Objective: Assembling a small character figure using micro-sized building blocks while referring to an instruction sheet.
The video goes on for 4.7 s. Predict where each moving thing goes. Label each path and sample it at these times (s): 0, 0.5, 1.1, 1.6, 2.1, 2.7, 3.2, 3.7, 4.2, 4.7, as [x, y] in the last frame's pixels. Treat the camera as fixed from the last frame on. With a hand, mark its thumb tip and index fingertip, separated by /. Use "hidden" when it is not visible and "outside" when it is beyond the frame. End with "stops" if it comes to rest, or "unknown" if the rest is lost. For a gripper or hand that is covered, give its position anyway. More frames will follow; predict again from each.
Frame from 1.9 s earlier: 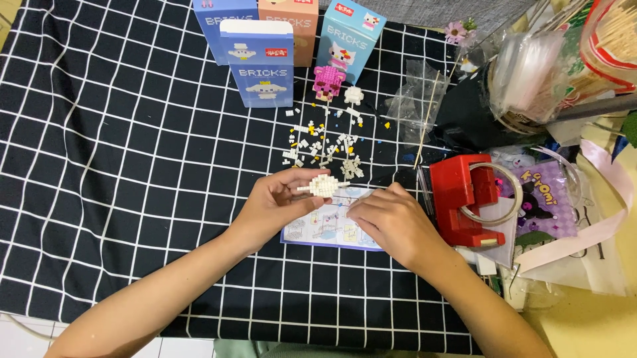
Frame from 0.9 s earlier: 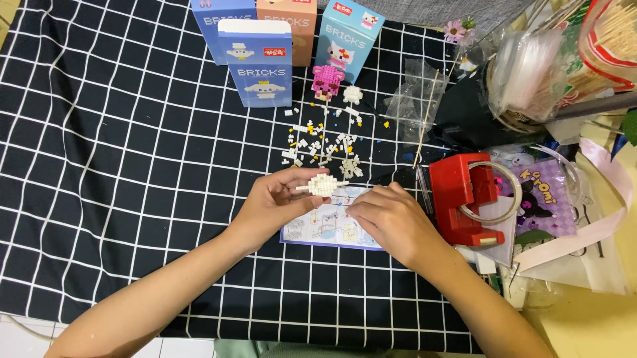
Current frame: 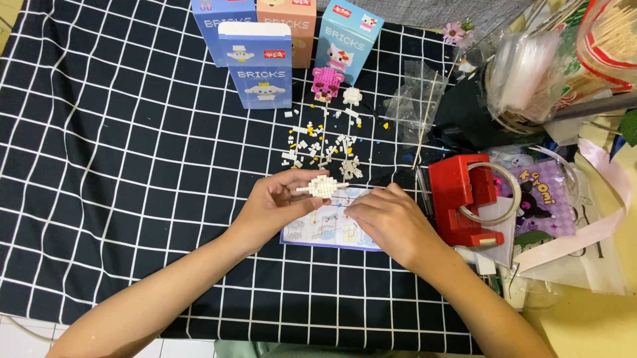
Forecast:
right hand: [354, 215]/[351, 220] [353, 216]/[349, 220] [352, 216]/[351, 221] [352, 216]/[350, 220] [353, 217]/[353, 222] [352, 217]/[353, 222] [356, 215]/[356, 219] [361, 205]/[358, 209] [365, 229]/[369, 235] [363, 229]/[367, 235]

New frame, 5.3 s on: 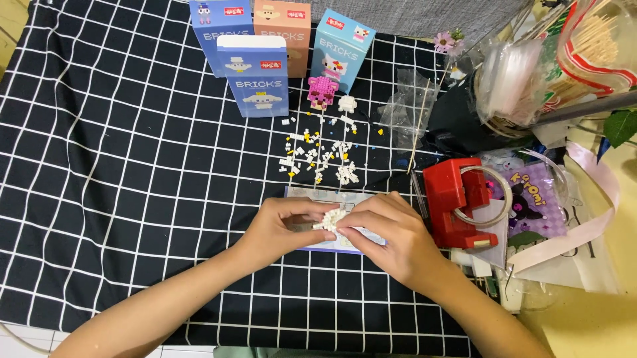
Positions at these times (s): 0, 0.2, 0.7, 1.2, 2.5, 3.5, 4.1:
partly built white micro-brick figure: [333, 221] [334, 224] [334, 225] [334, 223] [337, 217] [337, 209] [334, 208]
left hand: [334, 239]/[336, 207] [335, 242]/[340, 211] [336, 242]/[343, 211] [332, 235]/[344, 209] [325, 224]/[333, 197] [328, 218]/[334, 202] [326, 217]/[329, 200]
right hand: [343, 229]/[339, 231] [340, 228]/[336, 232] [339, 231]/[337, 234] [339, 227]/[343, 231] [337, 224]/[334, 208] [336, 217]/[331, 199] [343, 215]/[333, 192]

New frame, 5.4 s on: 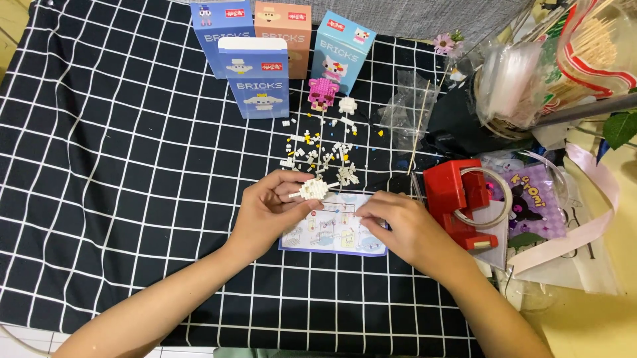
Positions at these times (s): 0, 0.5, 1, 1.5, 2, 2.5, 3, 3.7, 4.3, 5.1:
partly built white micro-brick figure: [314, 189] [316, 191] [317, 191] [317, 191] [323, 201] [326, 204] [329, 214] [328, 214] [327, 220] [328, 220]
left hand: [318, 208]/[314, 180] [319, 210]/[314, 181] [318, 211]/[315, 181] [319, 210]/[316, 180] [325, 221]/[325, 190] [326, 224]/[327, 193] [330, 232]/[332, 203] [330, 233]/[332, 203] [333, 234]/[334, 208] [331, 235]/[332, 220]
right hand: [364, 220]/[360, 223] [351, 222]/[347, 220] [353, 220]/[346, 217] [360, 217]/[349, 208] [355, 228]/[348, 217] [349, 227]/[343, 221] [338, 229]/[328, 230] [336, 228]/[326, 230] [336, 229]/[327, 219] [337, 238]/[338, 201]

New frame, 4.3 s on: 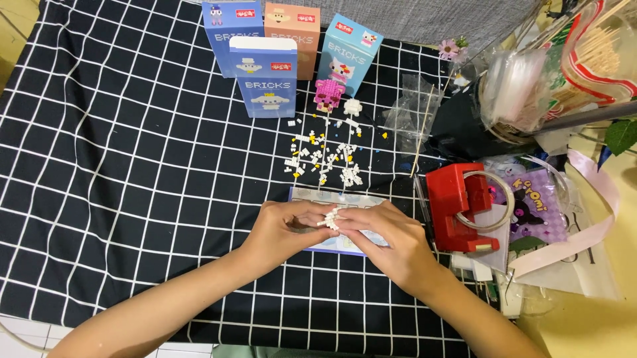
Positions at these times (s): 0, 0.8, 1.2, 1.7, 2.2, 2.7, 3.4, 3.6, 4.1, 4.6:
partly built white micro-brick figure: [332, 219] [333, 219] [331, 221] [331, 221] [333, 219] [336, 215] [334, 213] [334, 210] [308, 177] [306, 176]
left hand: [338, 234]/[339, 208] [335, 235]/[337, 219] [335, 233]/[333, 223] [336, 235]/[335, 223] [336, 234]/[334, 225] [336, 235]/[332, 219] [335, 232]/[336, 206] [335, 231]/[334, 204] [309, 192]/[310, 173] [306, 191]/[306, 172]
right hand: [342, 228]/[333, 218] [342, 237]/[344, 200] [337, 240]/[340, 211] [342, 233]/[339, 214] [341, 235]/[339, 217] [341, 233]/[336, 219] [350, 223]/[347, 223] [352, 219]/[346, 221] [359, 218]/[358, 223] [355, 233]/[355, 235]

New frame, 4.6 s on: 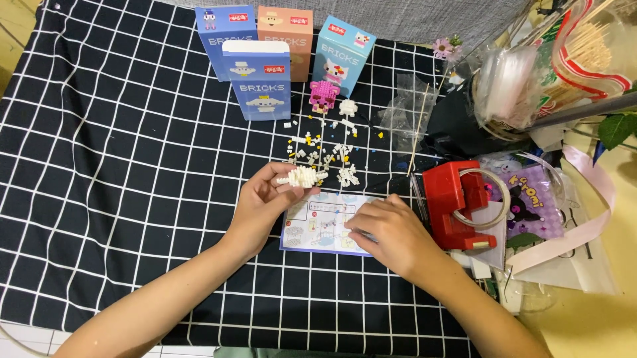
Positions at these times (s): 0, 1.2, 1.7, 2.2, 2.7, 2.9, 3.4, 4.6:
partly built white micro-brick figure: [302, 177] [310, 183] [314, 187] [315, 190] [322, 201] [330, 213] [331, 221] [332, 221]
left hand: [302, 192]/[302, 174] [309, 199]/[309, 178] [313, 206]/[313, 180] [315, 209]/[315, 181] [320, 218]/[320, 188] [327, 229]/[327, 198] [333, 236]/[330, 210] [333, 236]/[329, 212]
right hand: [352, 233]/[352, 235] [357, 234]/[357, 235] [360, 232]/[360, 232] [360, 229]/[363, 233] [359, 228]/[360, 231] [349, 225]/[346, 224] [340, 231]/[334, 226] [349, 226]/[341, 223]

